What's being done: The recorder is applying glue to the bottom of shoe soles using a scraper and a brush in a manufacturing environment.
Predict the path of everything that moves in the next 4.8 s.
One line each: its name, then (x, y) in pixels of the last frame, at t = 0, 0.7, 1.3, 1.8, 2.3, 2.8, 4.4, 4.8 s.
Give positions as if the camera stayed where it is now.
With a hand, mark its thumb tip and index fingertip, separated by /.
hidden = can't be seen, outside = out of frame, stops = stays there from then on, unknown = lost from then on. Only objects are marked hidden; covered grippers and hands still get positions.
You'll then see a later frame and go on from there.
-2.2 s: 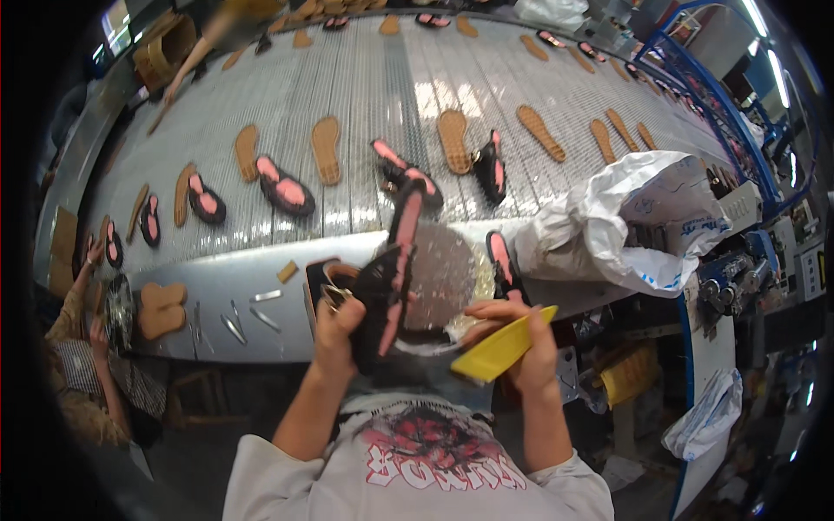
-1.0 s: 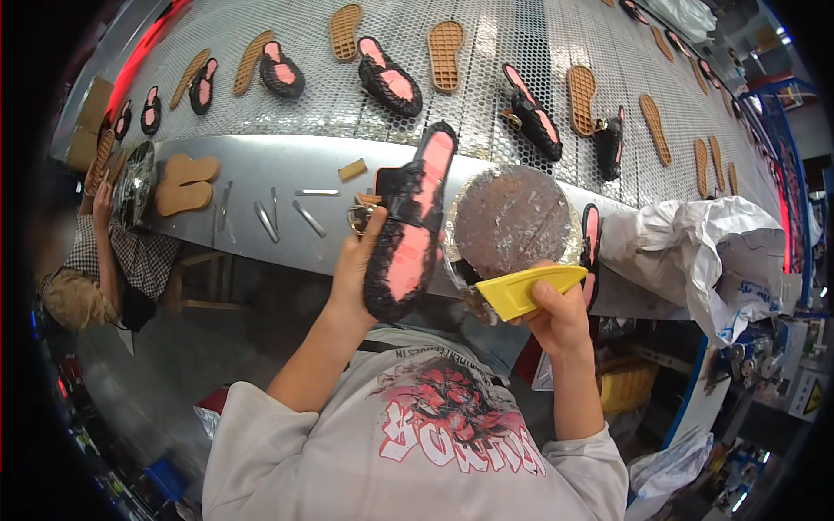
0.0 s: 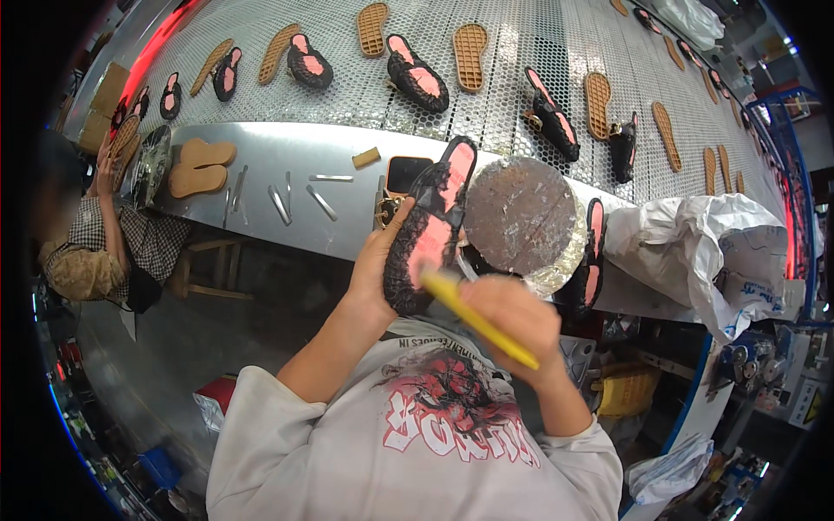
yellow glue scraper brush: (480, 320) (330, 182) (331, 180) (371, 178) (365, 229) (361, 226) (480, 338) (540, 366)
black shoe with pink underside: (430, 224) (249, 225) (236, 221) (266, 188) (282, 189) (300, 190) (396, 113) (543, 44)
metal shank strip: (331, 177) (331, 177) (330, 189) (314, 164) (340, 162) (331, 155) (383, 88) hidden
left hand: (407, 206)/(434, 212) (230, 243)/(279, 213) (229, 252)/(275, 225) (270, 227)/(318, 198) unknown
right hand: (476, 310)/(470, 299) (345, 189)/(344, 180) (345, 188)/(349, 179) (321, 182)/(324, 169) (365, 203)/(342, 158) (340, 229)/(322, 171) (461, 324)/(465, 313) (525, 350)/(529, 342)

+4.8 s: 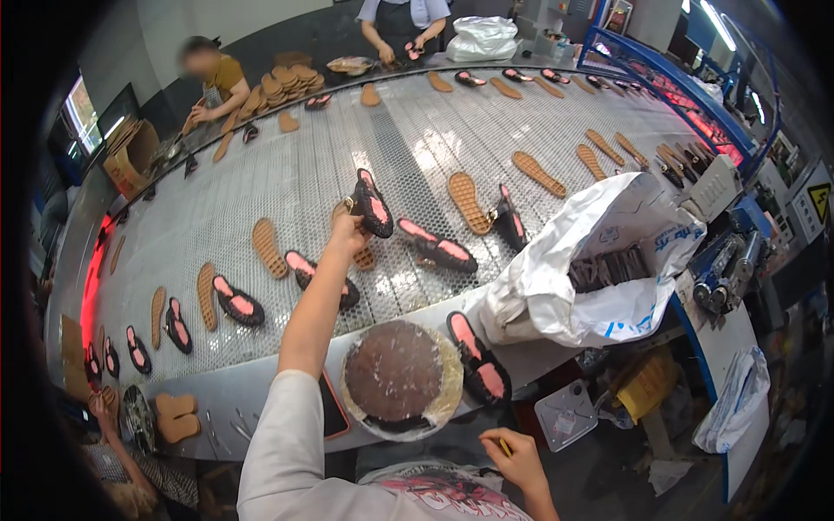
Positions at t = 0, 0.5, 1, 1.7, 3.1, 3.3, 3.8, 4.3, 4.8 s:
yellow glue scraper brush: (504, 447) (519, 445) (523, 449) (437, 421) (399, 435) (402, 429) (382, 438) (356, 491) (354, 444)
black shoe with pink underside: (371, 203) (388, 199) (390, 212) stops
black shoe with pink underside: (438, 246) (438, 246) (447, 244) (410, 369) (303, 414) (302, 418) (325, 417) stops
left hand: (360, 213)/(366, 210) (374, 209)/(373, 209) (435, 234)/(432, 243) (383, 404)/(378, 390) (256, 426)/(291, 405) (254, 427)/(292, 407) (278, 414)/(317, 410) (274, 406)/(306, 400) (275, 408)/(305, 406)
right hand: (484, 444)/(485, 436) (499, 441)/(499, 437) (505, 445)/(504, 439) (409, 446)/(426, 383) (398, 437)/(390, 428) (396, 432)/(393, 424) (374, 445)/(369, 430) (349, 495)/(334, 485) (348, 455)/(335, 448)

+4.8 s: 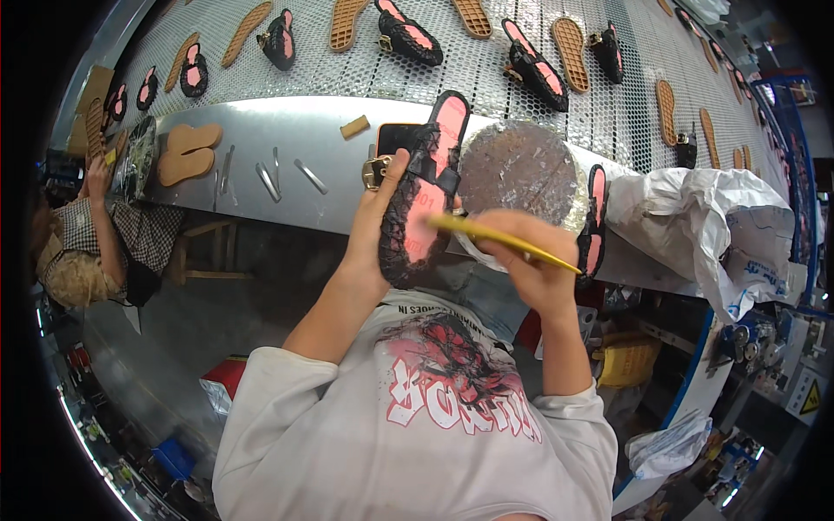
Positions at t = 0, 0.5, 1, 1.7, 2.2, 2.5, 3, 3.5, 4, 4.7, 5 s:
yellow glue scraper brush: (503, 241) (475, 299) (495, 266) (314, 176) (327, 163) (350, 174) (395, 217) (437, 231) (500, 264) (567, 320) (570, 327)
black shoe with pink underside: (424, 190) (425, 206) (405, 229) (248, 220) (241, 199) (252, 177) (333, 174) (396, 186) (379, 168) outside (465, 1)
metal shank strip: hidden hidden hidden (302, 166) (302, 164) (292, 167) (353, 145) (412, 152) (385, 148) hidden hidden
left hand: (394, 150)/(430, 166) (414, 170)/(439, 186) (397, 182)/(409, 194) (224, 221)/(264, 211) (225, 204)/(264, 188) (239, 196)/(289, 167) (316, 178)/(368, 167) (357, 190)/(402, 184) (342, 190)/(374, 181) outside outside
right hand: (481, 252)/(474, 236) (466, 295)/(457, 269) (491, 259)/(476, 232) (324, 187)/(333, 177) (323, 178)/(333, 166) (323, 169)/(325, 160) (371, 214)/(368, 187) (416, 222)/(419, 186) (468, 238)/(466, 227) (556, 299)/(561, 291) (562, 309)/(566, 303)

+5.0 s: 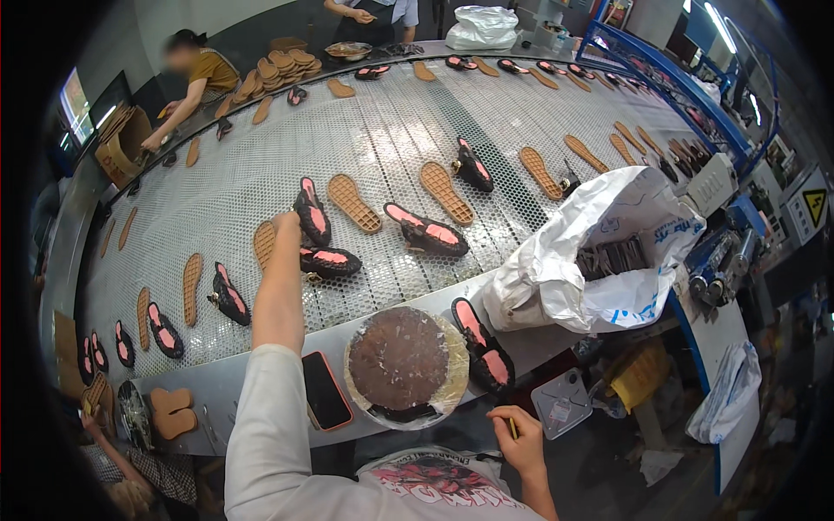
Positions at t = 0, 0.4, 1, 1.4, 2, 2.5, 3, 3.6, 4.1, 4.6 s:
yellow glue scraper brush: (512, 427) (525, 431) (498, 410) (431, 426) (440, 437) (419, 420) (413, 404) (394, 479) (398, 425) (382, 426)
black shoe with pink underside: (427, 231) (427, 231) (408, 286) (400, 374) (346, 380) (309, 412) (333, 414) (351, 410) (351, 410) (355, 429)
left hand: (290, 211)/(290, 215) (394, 213)/(389, 216) (401, 308)/(384, 309) (383, 402)/(372, 394) (319, 415)/(341, 369) (272, 429)/(311, 407) (290, 416)/(328, 409) (314, 400)/(345, 395) (310, 403)/(338, 397) (316, 416)/(339, 409)
right hand: (497, 419)/(497, 414) (510, 423)/(509, 417) (472, 411)/(502, 367) (407, 448)/(428, 379) (408, 434)/(394, 406) (418, 424)/(410, 414) (407, 396)/(410, 399) (386, 479)/(370, 469) (390, 432)/(383, 422) (381, 426)/(365, 412)

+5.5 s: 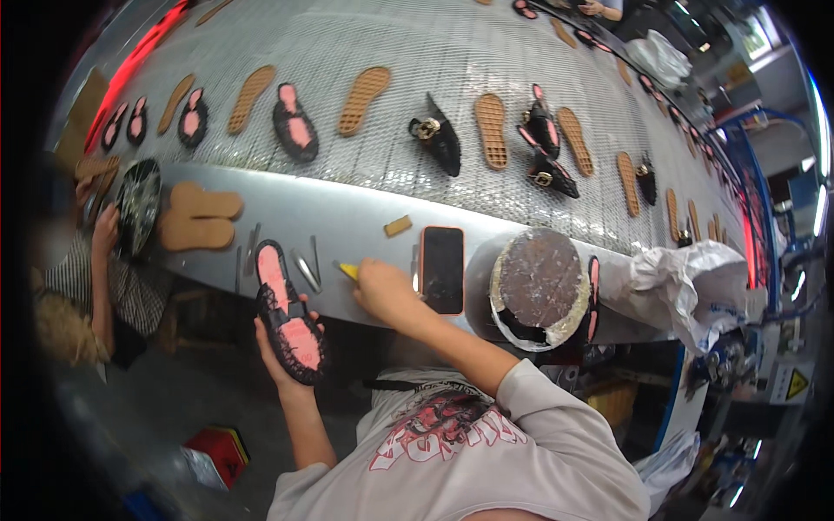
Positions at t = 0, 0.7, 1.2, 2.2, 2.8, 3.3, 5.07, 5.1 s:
yellow glue scraper brush: (349, 271) (366, 289) (494, 303) (572, 326) (616, 357) (584, 384) (565, 365) (569, 375)
black shoe with pink underside: (288, 313) (287, 299) (443, 296) (592, 305) (648, 198) (629, 210) (643, 221) (643, 221)
black shoe with pink underside: (549, 169) (549, 169) (549, 169) (549, 169) (549, 169) (549, 169) (537, 300) (525, 293)
metal shank strip: (339, 266) (387, 261) (447, 256) (544, 256) (627, 175) hidden hidden hidden
left hand: (253, 317)/(283, 291) (248, 304)/(284, 276) (378, 296)/(417, 272) (499, 304)/(509, 292) (613, 183)/(612, 185) (601, 200)/(595, 202) (576, 333)/(563, 274) (566, 318)/(554, 271)
right hand: (364, 285)/(369, 277) (368, 302)/(374, 290) (455, 304)/(460, 274) (553, 317)/(569, 285) (611, 344)/(606, 343) (580, 372)/(573, 376) (543, 378)/(546, 328) (557, 372)/(545, 330)

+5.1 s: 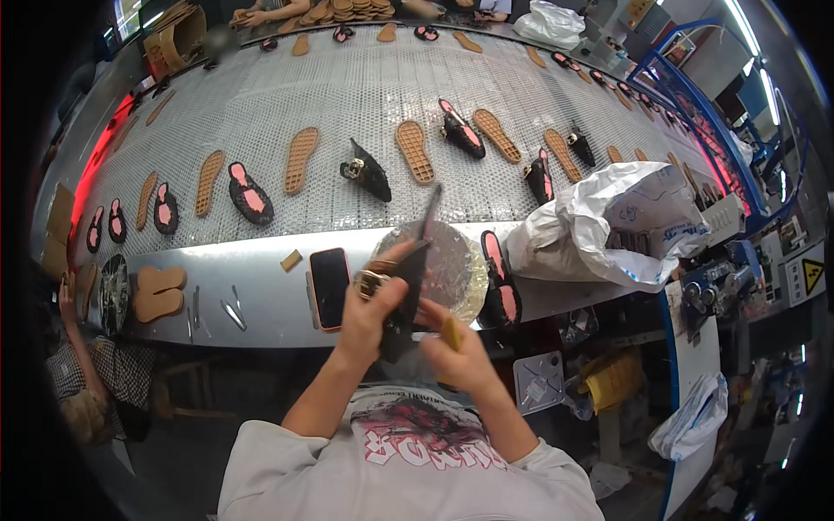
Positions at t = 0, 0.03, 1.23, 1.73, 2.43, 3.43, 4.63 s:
yellow glue scraper brush: (451, 333) (459, 342) (435, 310) (403, 340) (401, 329) (317, 312) (248, 265)
black shoe with pink underside: (409, 280) (400, 278) (343, 304) (375, 314) (358, 297) (229, 333) (219, 339)
metal shank strip: (310, 298) (310, 298) (310, 298) (310, 298) (310, 298) (310, 298) (256, 287)
left hand: (399, 289)/(406, 247) (387, 278)/(401, 248) (304, 281)/(344, 285) (338, 281)/(366, 290) (324, 267)/(354, 274) (195, 328)/(223, 310) (186, 342)/(212, 320)
right hand: (421, 347)/(425, 303) (432, 339)/(426, 305) (436, 309)/(430, 305) (398, 342)/(392, 327) (396, 336)/(386, 325) (301, 321)/(291, 314) (235, 294)/(241, 288)

